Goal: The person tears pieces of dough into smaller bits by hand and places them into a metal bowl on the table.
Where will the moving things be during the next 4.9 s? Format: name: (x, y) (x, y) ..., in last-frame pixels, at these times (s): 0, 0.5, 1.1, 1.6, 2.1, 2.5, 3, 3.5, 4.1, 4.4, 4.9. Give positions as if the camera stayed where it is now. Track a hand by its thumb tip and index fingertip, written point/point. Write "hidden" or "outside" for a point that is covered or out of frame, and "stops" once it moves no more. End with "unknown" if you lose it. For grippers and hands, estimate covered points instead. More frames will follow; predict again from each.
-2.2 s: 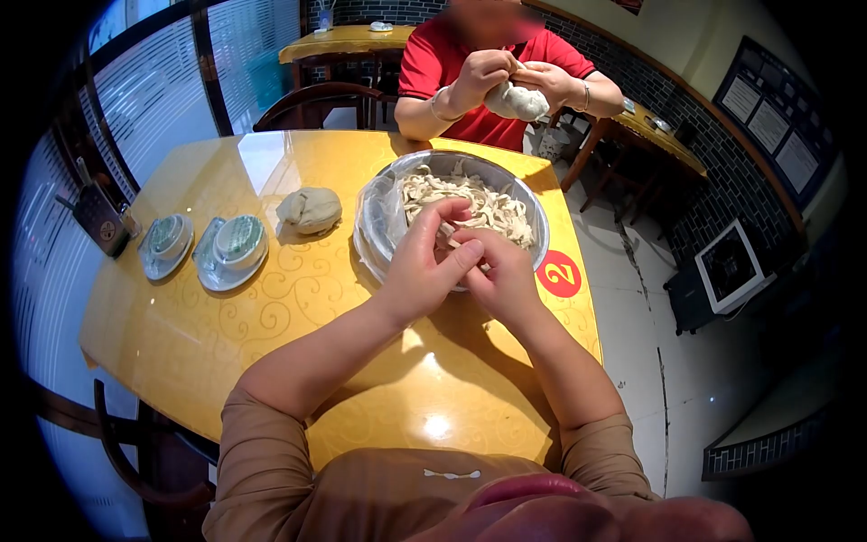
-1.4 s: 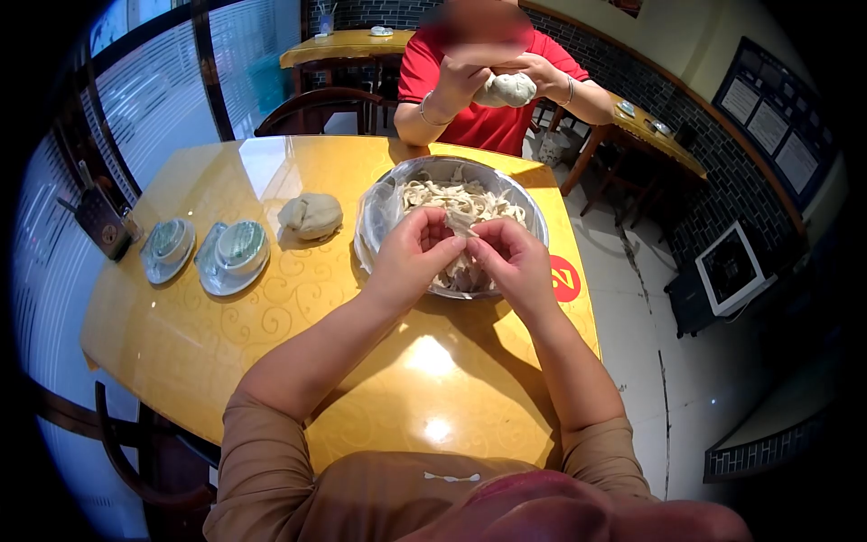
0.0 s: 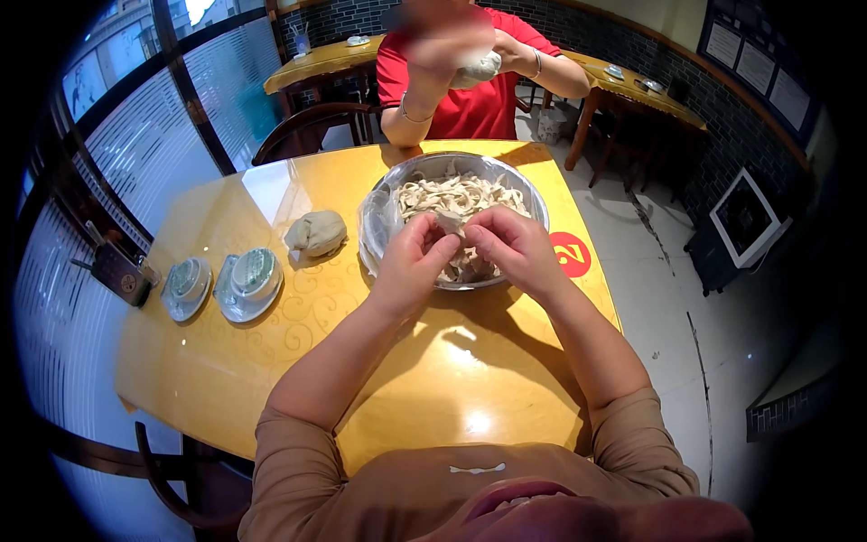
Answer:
small flat piece of dough: (451, 226) (449, 224) (446, 223) (444, 223) (444, 224) (449, 240) (444, 244) (453, 252) (450, 242) (457, 253) (456, 252)
left hand: (456, 238)/(456, 232) (456, 241)/(447, 228) (456, 239)/(449, 225) (457, 242)/(445, 202) (456, 244)/(446, 206) (459, 247)/(454, 233) (456, 250)/(452, 237) (457, 253)/(458, 244) (444, 247)/(448, 234) (450, 255)/(458, 246) (452, 254)/(458, 246)

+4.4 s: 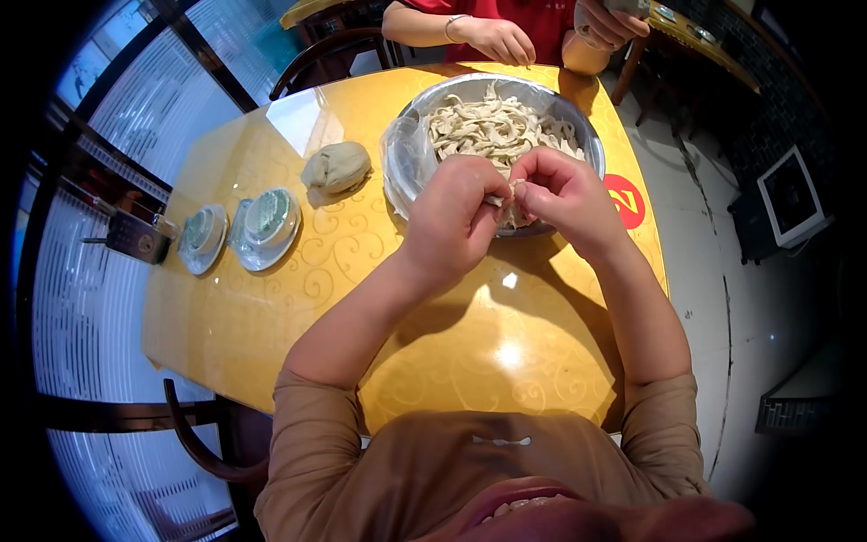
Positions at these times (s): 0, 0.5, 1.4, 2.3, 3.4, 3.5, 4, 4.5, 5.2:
small flat piece of dough: (499, 199) (498, 198) (480, 179) (483, 185) (490, 178) (490, 172) (480, 185) (480, 173) (484, 179)
left hand: (489, 200)/(501, 193) (492, 200)/(500, 193) (495, 190)/(486, 170) (487, 195)/(491, 170) (506, 191)/(492, 169) (507, 191)/(495, 165) (480, 199)/(488, 159) (510, 196)/(495, 148) (498, 200)/(487, 147)
right hand: (516, 189)/(514, 187) (520, 185)/(514, 186) (515, 191)/(515, 179) (508, 202)/(516, 177) (521, 191)/(518, 181) (522, 191)/(520, 180) (509, 203)/(509, 190) (513, 199)/(508, 180) (503, 207)/(507, 186)

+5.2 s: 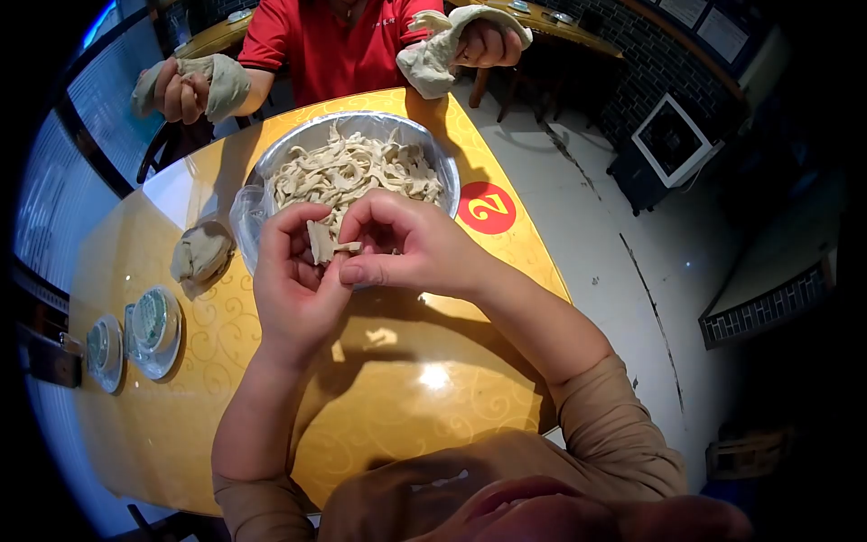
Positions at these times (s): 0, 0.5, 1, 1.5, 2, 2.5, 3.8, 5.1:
small flat piece of dough: (322, 243) (329, 249) (329, 249) (336, 251) (300, 260) (265, 244) (321, 259) (326, 265)
left hand: (343, 259)/(318, 207) (341, 267)/(322, 211) (339, 272)/(323, 214) (344, 276)/(329, 222) (325, 272)/(311, 228) (296, 251)/(278, 201) (349, 251)/(338, 244) (344, 253)/(334, 250)
right hand: (347, 268)/(348, 242) (352, 262)/(351, 250) (356, 268)/(354, 249) (361, 261)/(353, 242) (383, 200)/(382, 195) (379, 195)/(371, 187) (365, 253)/(358, 237) (367, 255)/(365, 242)

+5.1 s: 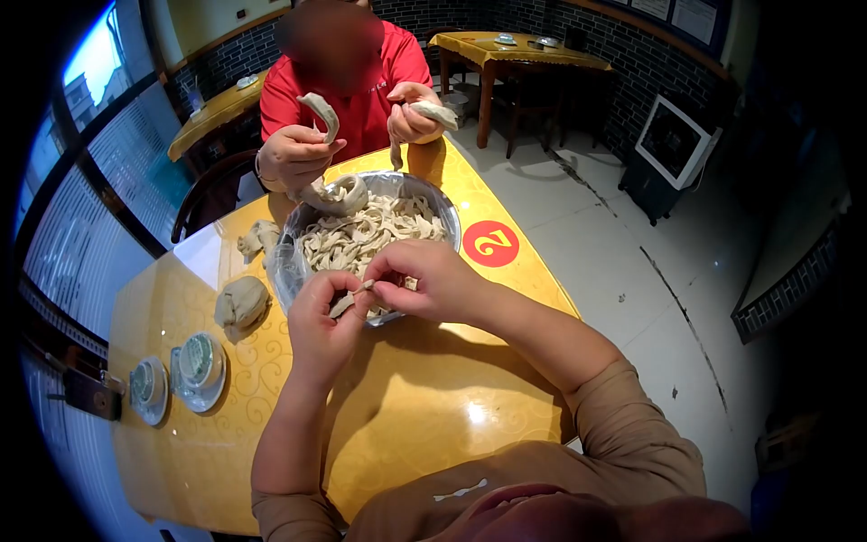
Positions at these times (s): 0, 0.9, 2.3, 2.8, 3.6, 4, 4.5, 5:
small flat piece of dough: (347, 301) (343, 304) (345, 285) (347, 289) (348, 289) (349, 291) (352, 301) (338, 279)
left hand: (362, 291)/(354, 289) (363, 291)/(354, 288) (357, 287)/(351, 279) (359, 289)/(354, 287) (362, 283)/(356, 277) (363, 289)/(359, 285) (366, 289)/(360, 282) (351, 276)/(346, 265)
right hand: (378, 290)/(376, 280) (377, 269)/(378, 265) (371, 286)/(363, 261) (372, 285)/(369, 273) (374, 281)/(370, 271) (377, 285)/(374, 275) (390, 253)/(391, 244) (371, 281)/(365, 257)

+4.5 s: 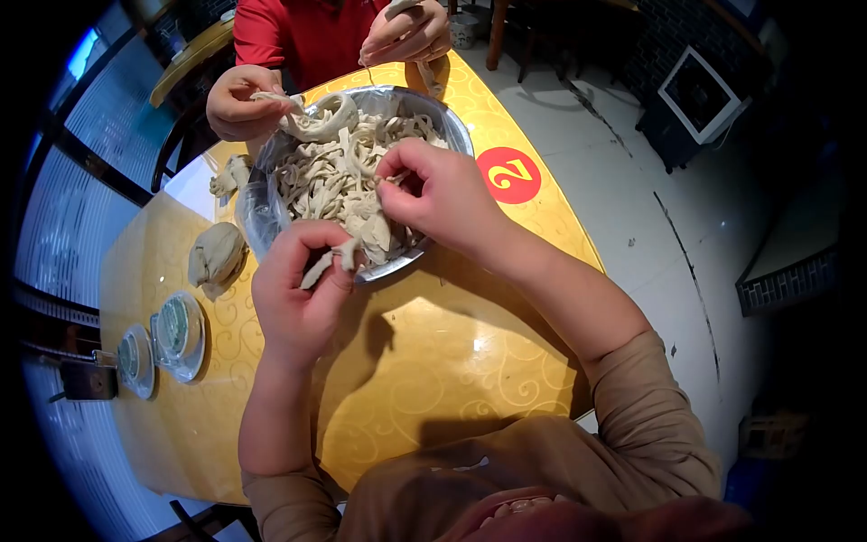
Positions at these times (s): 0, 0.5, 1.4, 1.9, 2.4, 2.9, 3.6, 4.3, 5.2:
small flat piece of dough: (329, 262) (312, 229) (329, 230) (332, 234) (333, 239) (337, 240) (286, 234) (344, 212) (345, 214)
left hand: (347, 245)/(339, 235) (330, 222)/(324, 207) (341, 228)/(333, 218) (348, 228)/(341, 221) (341, 233)/(338, 229) (346, 241)/(340, 234) (317, 224)/(301, 219) (323, 221)/(324, 206) (339, 229)/(327, 211)
right hand: (381, 190)/(382, 178) (355, 229)/(348, 197) (361, 227)/(360, 214) (368, 226)/(358, 214) (369, 235)/(361, 218) (370, 228)/(361, 208) (366, 198)/(359, 179) (354, 230)/(346, 196) (358, 227)/(352, 206)

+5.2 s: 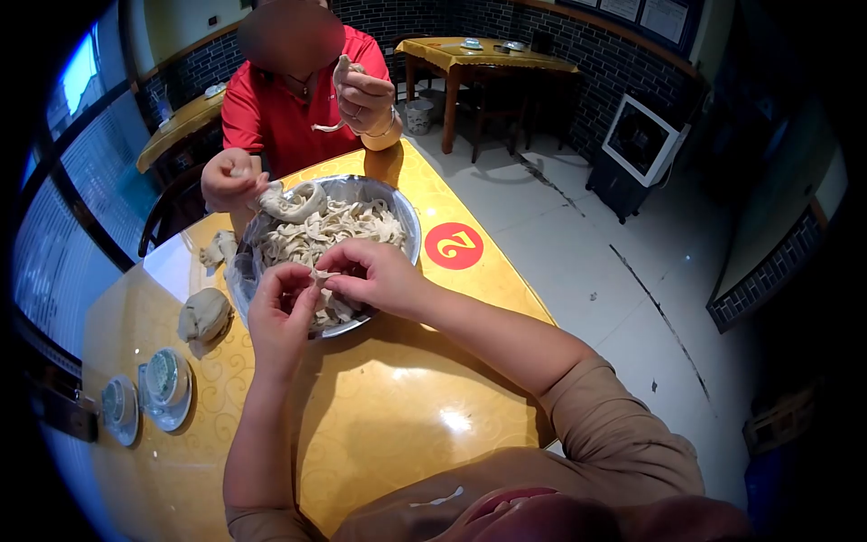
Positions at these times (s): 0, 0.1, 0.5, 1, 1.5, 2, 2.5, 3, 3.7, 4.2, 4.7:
left hand: (314, 288)/(304, 274) (311, 288)/(303, 272) (316, 289)/(306, 268) (315, 290)/(308, 273) (309, 287)/(307, 273) (314, 289)/(308, 274) (316, 290)/(309, 282) (320, 288)/(313, 284) (323, 291)/(315, 287) (325, 298)/(318, 291) (307, 287)/(302, 278)
right hand: (329, 286)/(324, 270) (330, 285)/(324, 267) (332, 282)/(326, 271) (328, 280)/(329, 273) (329, 287)/(327, 273) (329, 287)/(327, 276) (330, 286)/(325, 277) (328, 284)/(322, 273) (329, 286)/(322, 273) (333, 287)/(329, 279) (332, 265)/(333, 259)

